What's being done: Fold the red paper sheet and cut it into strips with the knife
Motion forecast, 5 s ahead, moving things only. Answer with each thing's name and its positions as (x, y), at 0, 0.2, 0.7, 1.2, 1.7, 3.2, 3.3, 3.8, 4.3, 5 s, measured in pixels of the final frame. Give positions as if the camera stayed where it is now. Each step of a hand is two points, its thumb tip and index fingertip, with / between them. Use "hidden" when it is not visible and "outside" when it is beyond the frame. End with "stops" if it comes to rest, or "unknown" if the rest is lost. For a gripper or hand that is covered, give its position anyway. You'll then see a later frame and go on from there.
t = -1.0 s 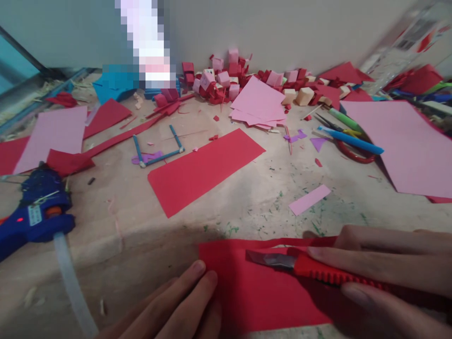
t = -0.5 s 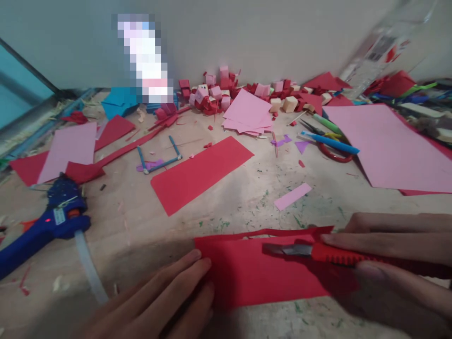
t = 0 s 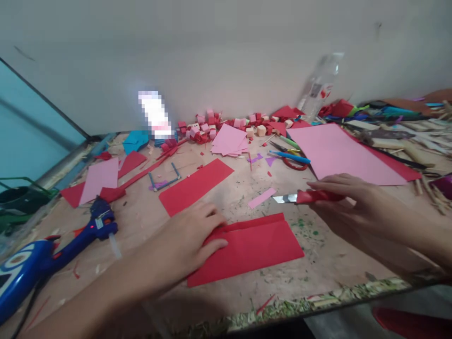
folded red paper sheet: (246, 249) (249, 245) (220, 211) (227, 256) (236, 199) (257, 169) (260, 165) (253, 171) (248, 170) (219, 185)
thin red paper strip: (247, 223) (250, 217) (215, 179) (210, 235) hidden (208, 191) (208, 186) (143, 159) (117, 148) hidden
left hand: (224, 234)/(224, 233) (229, 220)/(224, 232) (215, 200)/(205, 208) (211, 190)/(201, 203) (220, 202)/(218, 211) (211, 200)/(204, 186) (205, 195)/(198, 181) (128, 160)/(124, 155) (75, 113)/(70, 112) (224, 182)/(219, 190)

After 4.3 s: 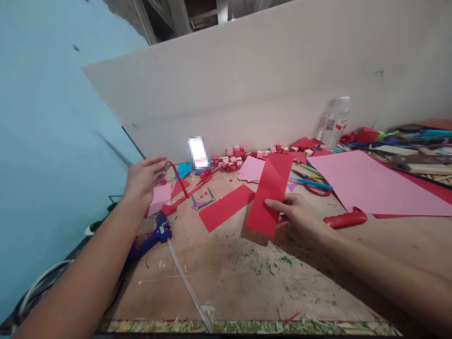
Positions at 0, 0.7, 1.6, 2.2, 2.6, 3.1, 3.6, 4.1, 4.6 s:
red utility knife: (341, 221) (341, 221) (341, 221) (341, 221) (341, 221) (341, 221) (341, 221) (336, 219) (331, 257)
folded red paper sheet: (270, 193) (248, 203) (257, 203) (248, 212) (245, 210) (257, 222) (244, 213) (238, 210) (286, 275)
thin red paper strip: (177, 176) hidden (188, 179) stops
left hand: (168, 159)/(165, 158) (252, 200)/(248, 207) (258, 213)/(244, 198) (266, 220)/(248, 190) (259, 213)/(245, 189) (245, 211)/(234, 183) (236, 215)/(247, 208) (249, 248)/(246, 223) (257, 303)/(287, 288)
right hand: (261, 201)/(261, 208) (248, 210)/(251, 211) (247, 229)/(241, 202) (247, 254)/(238, 198) (249, 228)/(242, 204) (279, 242)/(276, 243) (331, 237)/(331, 249) (337, 220)/(336, 221) (335, 264)/(323, 255)

